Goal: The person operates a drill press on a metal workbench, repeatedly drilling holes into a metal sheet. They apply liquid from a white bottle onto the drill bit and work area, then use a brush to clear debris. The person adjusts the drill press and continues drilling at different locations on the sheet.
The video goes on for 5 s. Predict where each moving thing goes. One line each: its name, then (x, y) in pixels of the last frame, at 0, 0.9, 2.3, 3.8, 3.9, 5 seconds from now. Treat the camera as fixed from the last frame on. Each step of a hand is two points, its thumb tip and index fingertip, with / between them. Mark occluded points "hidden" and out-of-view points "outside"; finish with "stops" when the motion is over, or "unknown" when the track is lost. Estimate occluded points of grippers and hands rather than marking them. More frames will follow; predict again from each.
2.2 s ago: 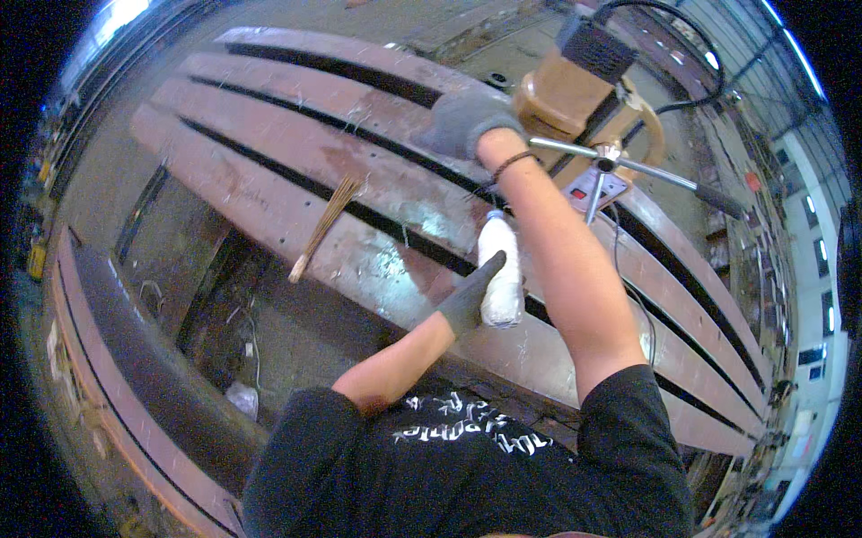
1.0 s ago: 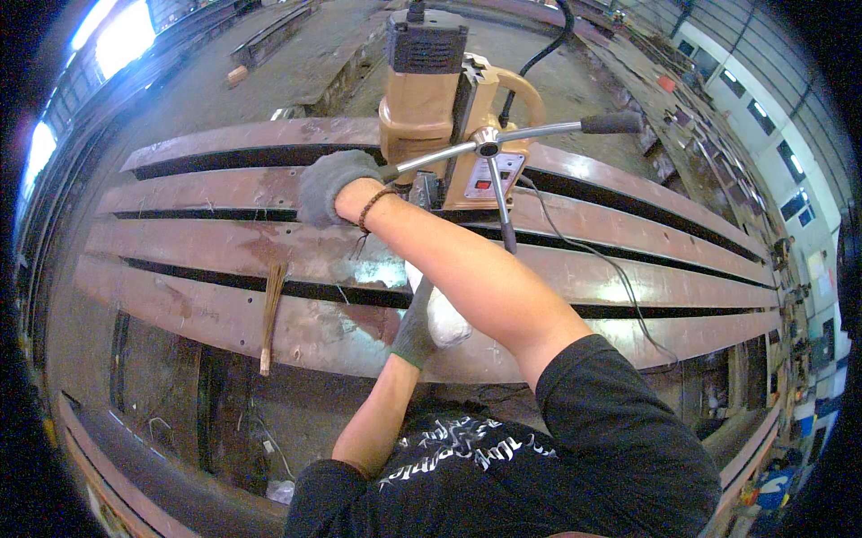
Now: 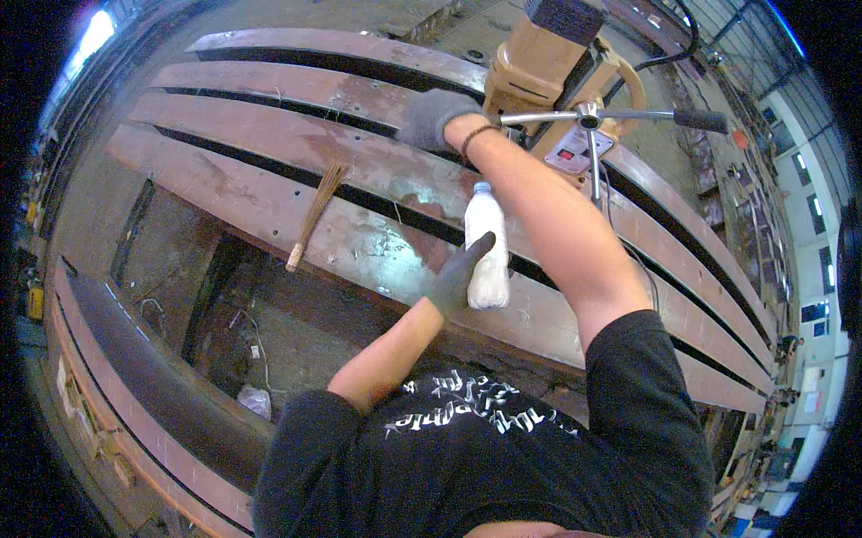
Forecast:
plastic bottle of white liquid: (486, 247) (355, 210) (355, 218) stops
small straw brush: (315, 215) (315, 215) (455, 234) (460, 190) (459, 185) (411, 194)
tan magnetic drill press: (563, 91) (555, 91) (540, 78) (551, 103) (553, 99) (543, 107)
left hand: (488, 236)/(501, 240) (379, 227)/(339, 198) (437, 280)/(430, 260) (448, 199)/(442, 190) (448, 200)/(440, 192) (411, 234)/(401, 208)
right hand: (397, 129)/(418, 118) (549, 162)/(560, 156) (553, 157)/(559, 155) stops

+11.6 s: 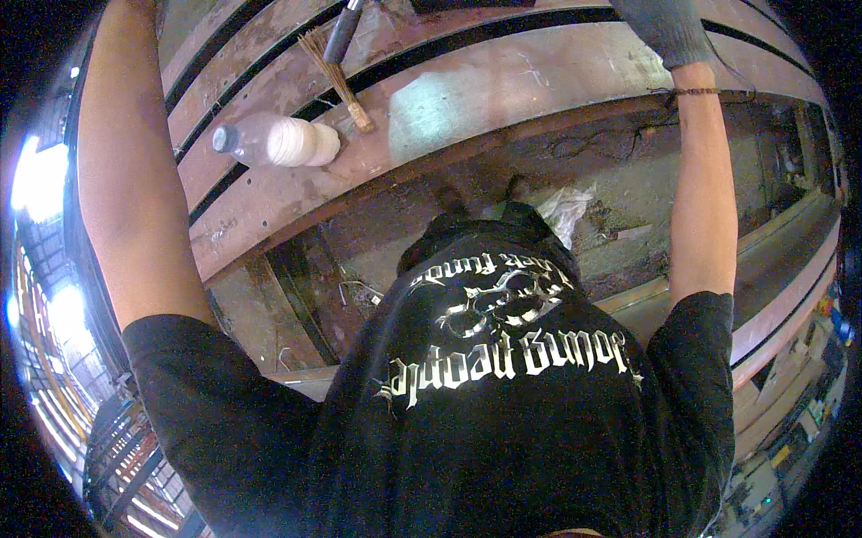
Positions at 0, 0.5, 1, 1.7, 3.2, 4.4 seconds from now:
plastic bottle of white liquid: (277, 141) (277, 141) (277, 141) (277, 141) (277, 141) (349, 113)
tan magnetic drill press: (418, 5) (425, 5) outside outside outside outside

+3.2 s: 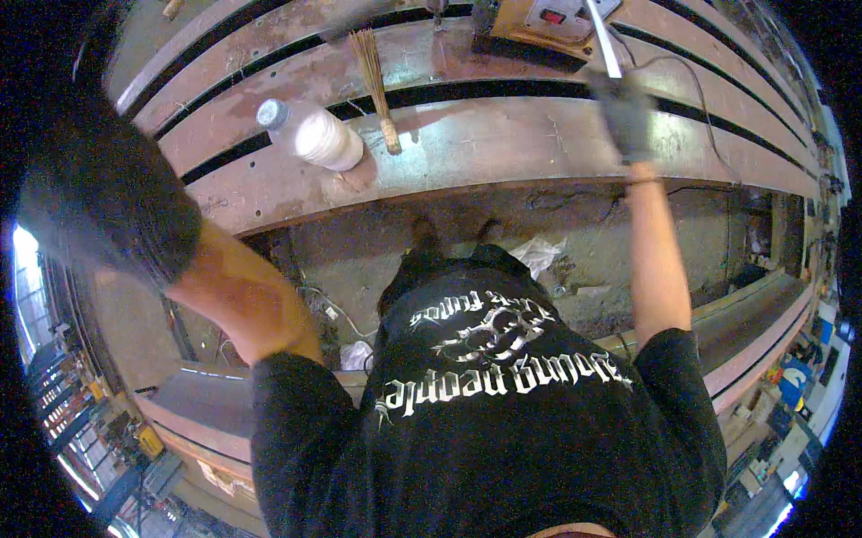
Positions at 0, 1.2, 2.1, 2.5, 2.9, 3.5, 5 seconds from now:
plastic bottle of white liquid: (314, 136) (386, 128) (481, 163) (476, 163) (479, 165) (365, 125) (410, 54)
tan magnetic drill press: (532, 20) outside outside outside outside outside outside

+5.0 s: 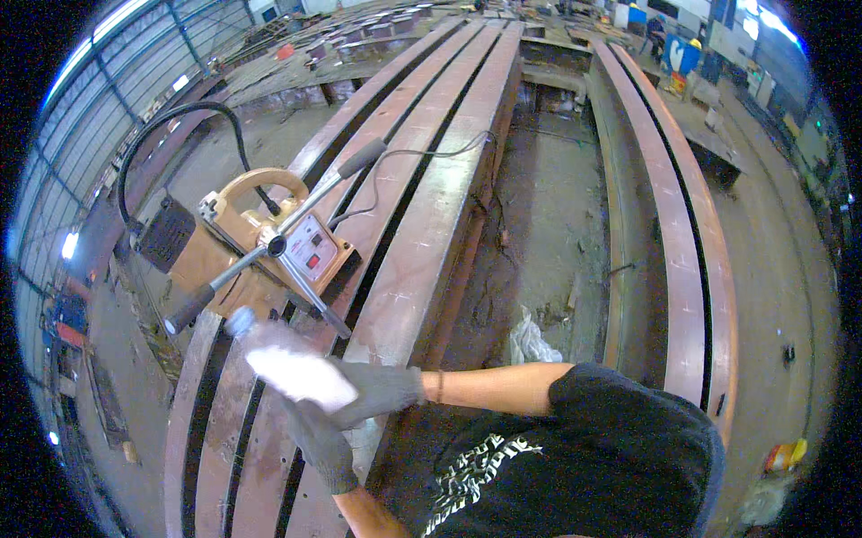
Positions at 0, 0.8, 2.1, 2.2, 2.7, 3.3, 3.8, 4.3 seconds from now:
plastic bottle of white liquid: (291, 363) (385, 394) (377, 397) stops
tan magnetic drill press: (249, 249) (260, 261) (250, 288) stops
left hand: (306, 393)/(273, 380) (215, 287)/(205, 285) (203, 313)/(190, 313) (201, 312)/(188, 309) (201, 314)/(188, 312) (201, 318)/(186, 313) (204, 320)/(188, 316) (203, 322)/(191, 320)
right hand: (327, 422)/(299, 367) (389, 407)/(386, 400) (381, 410)/(383, 407) stops

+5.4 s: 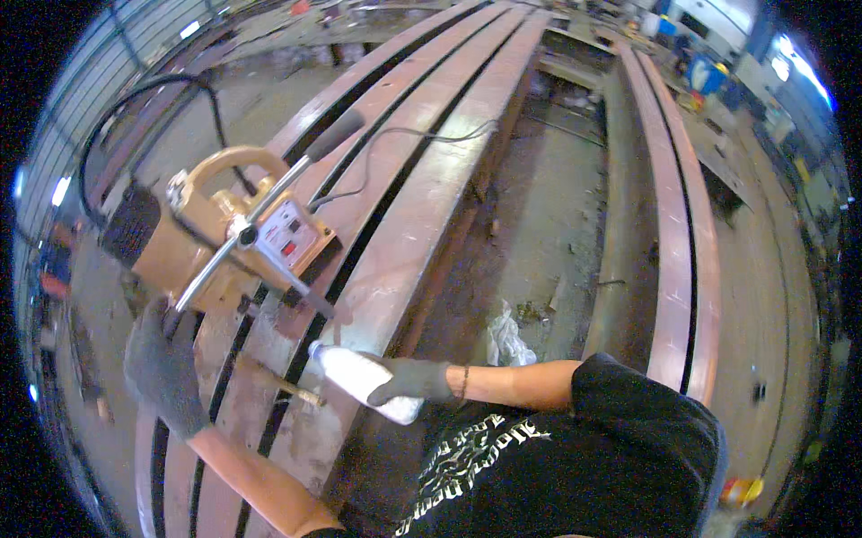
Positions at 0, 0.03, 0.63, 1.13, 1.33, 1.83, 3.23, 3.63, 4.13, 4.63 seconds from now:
plastic bottle of white liquid: (364, 381) (368, 378) (392, 348) (387, 335) stops
left hand: (183, 309)/(164, 297) (183, 309)/(163, 298) (155, 336)/(133, 310) (158, 300)/(146, 313) (155, 297)/(150, 317) (161, 288)/(152, 304) (154, 298)/(157, 323) (156, 296)/(159, 324) (156, 296)/(163, 321) (161, 305)/(155, 330)
right hand: (371, 402)/(355, 363) (373, 400)/(359, 368) (402, 358)/(389, 354) (395, 337)/(383, 342) (393, 340)/(384, 347) (395, 338)/(387, 346) (388, 333)/(386, 345) (386, 333)/(386, 346) (388, 334)/(383, 345) (389, 337)/(379, 343)

